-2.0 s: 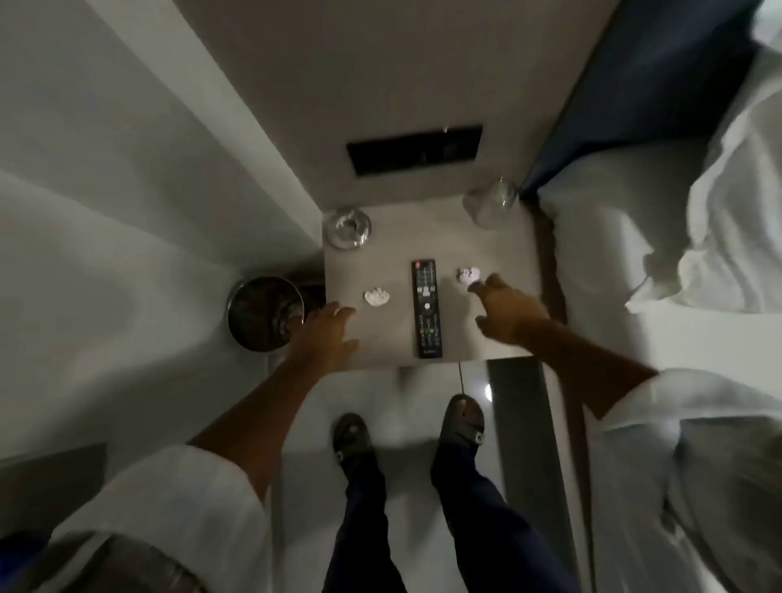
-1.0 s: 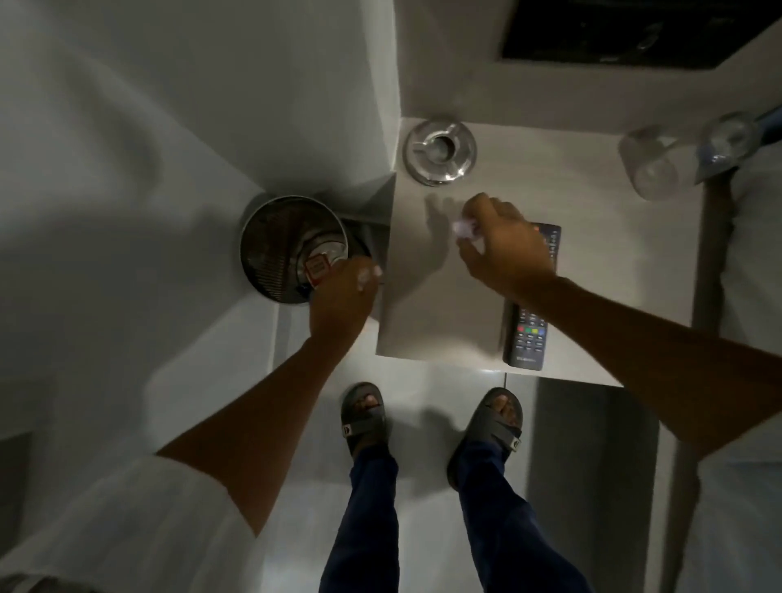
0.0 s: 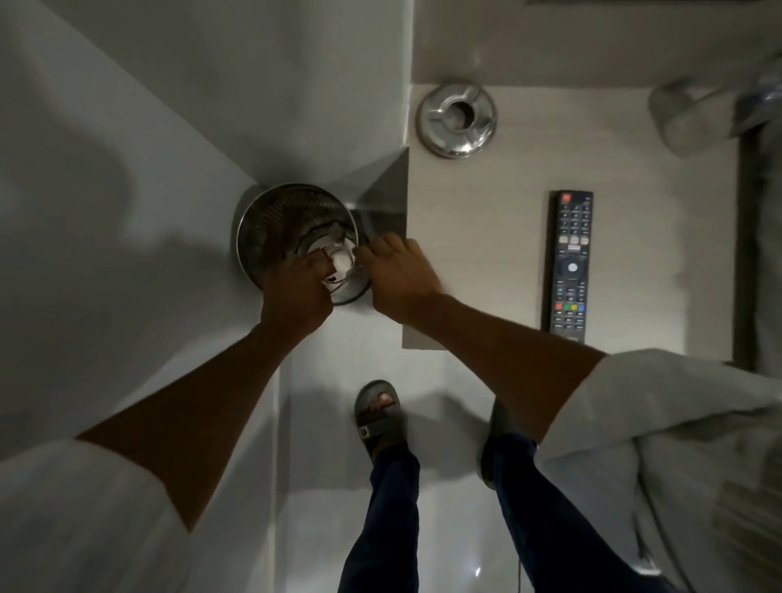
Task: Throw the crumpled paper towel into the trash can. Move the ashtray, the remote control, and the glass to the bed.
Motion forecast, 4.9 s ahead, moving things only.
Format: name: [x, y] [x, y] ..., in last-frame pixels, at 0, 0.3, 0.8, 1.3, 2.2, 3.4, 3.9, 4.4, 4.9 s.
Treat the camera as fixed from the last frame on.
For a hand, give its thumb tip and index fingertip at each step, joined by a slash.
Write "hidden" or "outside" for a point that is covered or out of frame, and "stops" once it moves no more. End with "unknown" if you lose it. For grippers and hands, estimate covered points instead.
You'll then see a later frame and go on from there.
round metal ashtray: [457, 120] [457, 120] [472, 133] [593, 282] outside outside stops
black remote control: [571, 265] [571, 265] [580, 270] [705, 333] outside outside stops
clear drinking glass: [721, 112] [721, 112] [721, 112] [721, 112] [721, 112] [717, 152] outside outside outside
left hand: [319, 285]/[321, 274] [413, 209]/[413, 179] [490, 155]/[498, 100] [622, 334]/[604, 257] outside outside outside outside outside
right hand: [377, 284]/[358, 246] [501, 262]/[505, 225] [573, 291]/[599, 265] [691, 340]/[740, 314] outside outside outside outside outside

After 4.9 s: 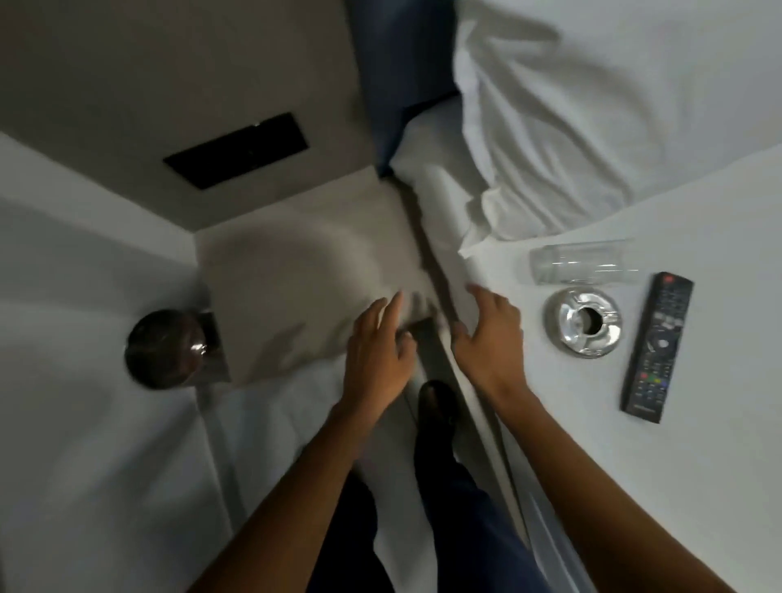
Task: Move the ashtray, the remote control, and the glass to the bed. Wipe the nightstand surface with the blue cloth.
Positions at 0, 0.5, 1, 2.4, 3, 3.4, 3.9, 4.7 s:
blue cloth: hidden outside outside [235, 425] [370, 303] [363, 293] [314, 287] [372, 260]
left hand: [407, 336]/[396, 296] outside outside [220, 438]/[203, 411] [320, 349]/[332, 322] [279, 323]/[272, 305] [281, 322]/[268, 299] [278, 319]/[251, 299]
right hand: [457, 328]/[468, 290] [85, 541]/[99, 521] outside [251, 398]/[283, 362] [400, 295]/[397, 276] [342, 316]/[346, 290] [301, 302]/[309, 276] [361, 266]/[377, 240]

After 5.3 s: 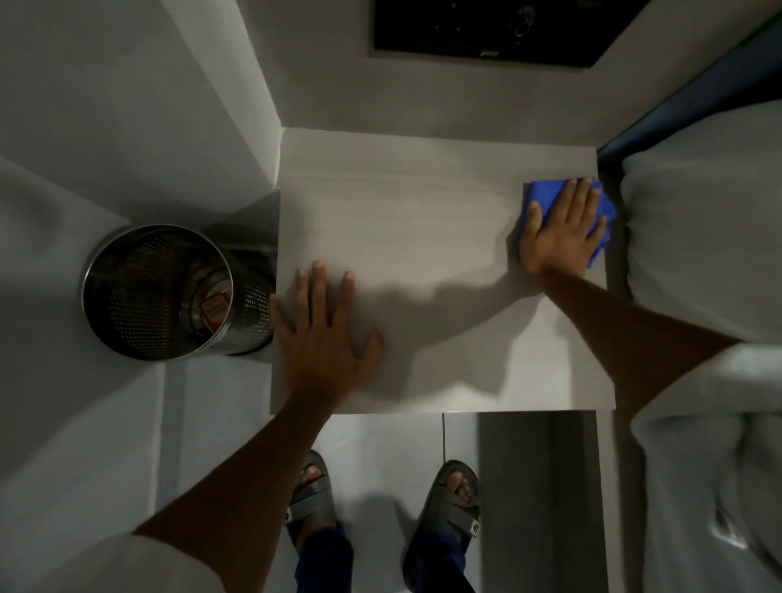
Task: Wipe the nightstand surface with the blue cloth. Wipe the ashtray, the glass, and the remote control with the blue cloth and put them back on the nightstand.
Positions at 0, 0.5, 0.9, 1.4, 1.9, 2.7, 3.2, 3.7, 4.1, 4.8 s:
blue cloth: [568, 218] [348, 166] [436, 179] [362, 216] [467, 352] [404, 392] [467, 485] outside outside outside
left hand: [378, 328]/[343, 275] [374, 330]/[340, 280] [375, 331]/[342, 279] [293, 356]/[262, 323] [348, 414]/[327, 360] [388, 377]/[367, 352] [465, 470]/[452, 443] outside outside outside
right hand: [537, 206]/[577, 187] [315, 174]/[338, 136] [407, 189]/[430, 153] [329, 234]/[350, 191] [433, 377]/[451, 332] [443, 388]/[439, 351] [502, 495]/[519, 458] outside outside outside

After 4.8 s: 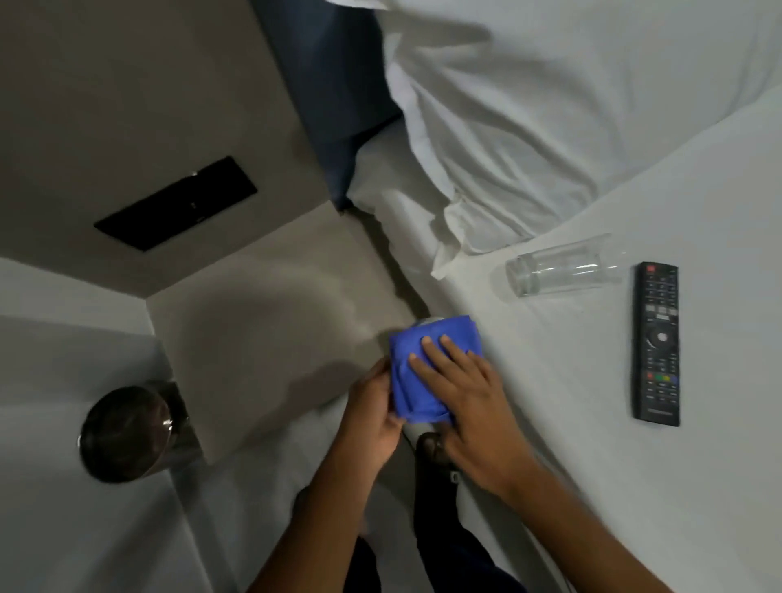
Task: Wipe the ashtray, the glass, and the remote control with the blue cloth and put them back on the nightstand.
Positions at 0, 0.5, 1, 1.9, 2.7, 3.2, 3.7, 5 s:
round metal ashtray: [429, 323] [317, 391] [241, 407] [178, 316] stops
clear drinking glass: [565, 268] [565, 268] [565, 268] [565, 268] [565, 268] [574, 254] [424, 340] [199, 347]
blue cloth: [435, 368] [344, 373] [269, 419] [252, 387] [432, 356] [632, 344] [463, 321] [198, 332]
left hand: [405, 367]/[421, 356] [293, 396]/[303, 380] [208, 422]/[205, 403] [191, 340]/[168, 317] [362, 321]/[375, 283] [576, 279]/[573, 232] [413, 343]/[419, 337] [164, 345]/[209, 345]
right hand: [444, 419]/[413, 356] [353, 411]/[331, 358] [294, 453]/[254, 412] [269, 403]/[245, 371] [437, 363]/[431, 346] [641, 347]/[644, 324] [454, 315]/[451, 295] [199, 354]/[188, 310]

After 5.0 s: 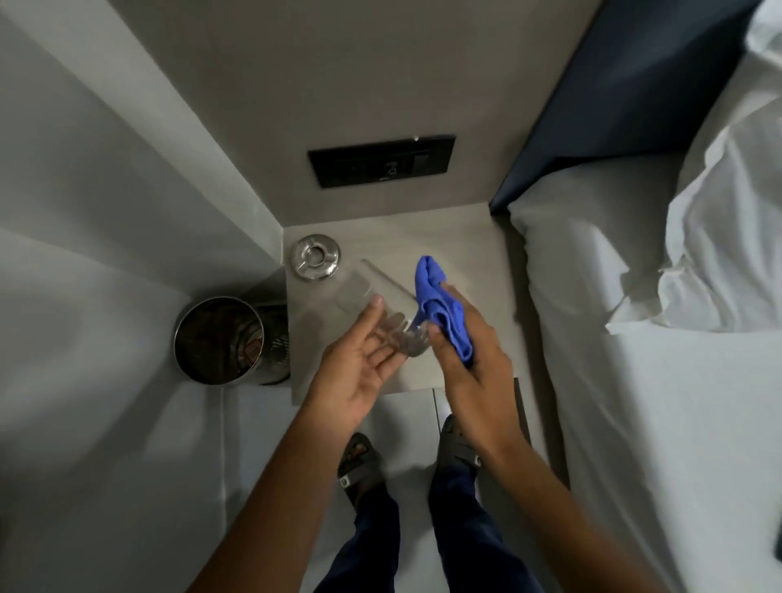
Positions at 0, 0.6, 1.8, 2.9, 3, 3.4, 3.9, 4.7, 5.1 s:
black remote control: outside outside outside outside outside outside outside [441, 374] [405, 423]
clear drinking glass: [381, 308] [403, 285] [462, 219] stops
blue cloth: [441, 308] [460, 304] [571, 327] [705, 486] [755, 516] outside outside [499, 483] [470, 361]
left hand: [383, 302]/[398, 312] [414, 271]/[453, 293] [470, 227]/[467, 199] [667, 457]/[677, 423] [714, 488]/[729, 458] outside [781, 489]/[775, 469] [437, 379]/[451, 370] [408, 412]/[411, 384]
right hand: [433, 329]/[440, 284] [457, 349]/[461, 292] [580, 326]/[566, 307] [714, 478]/[720, 462] [759, 512]/[775, 507] outside outside [527, 530]/[485, 468] [486, 404]/[475, 337]

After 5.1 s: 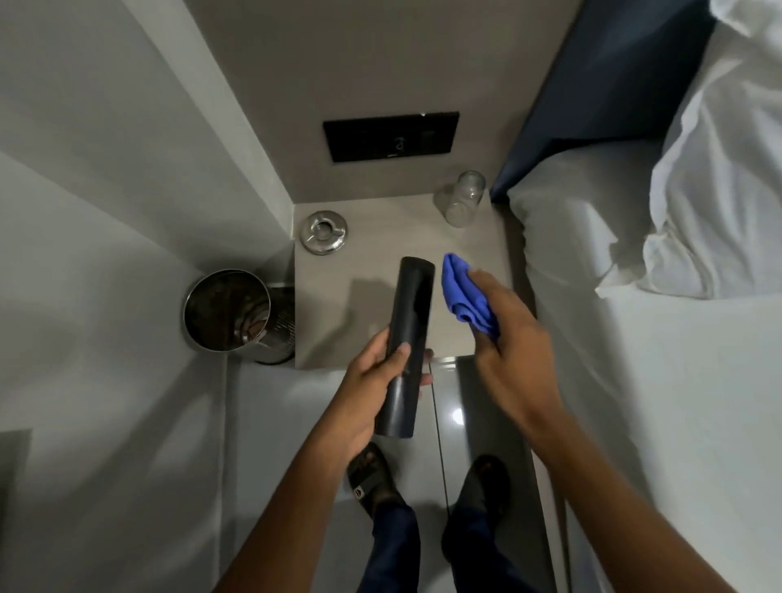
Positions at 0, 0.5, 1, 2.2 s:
black remote control: [406, 346] [355, 288] [405, 278] [344, 316]
blue cloth: [467, 295] [393, 345] [497, 334] [279, 428]
left hand: [409, 343]/[412, 323] [358, 308]/[368, 293] [413, 302]/[399, 300] [263, 452]/[240, 411]
right hand: [481, 336]/[472, 271] [404, 380]/[376, 334] [502, 329]/[493, 311] [289, 415]/[291, 388]

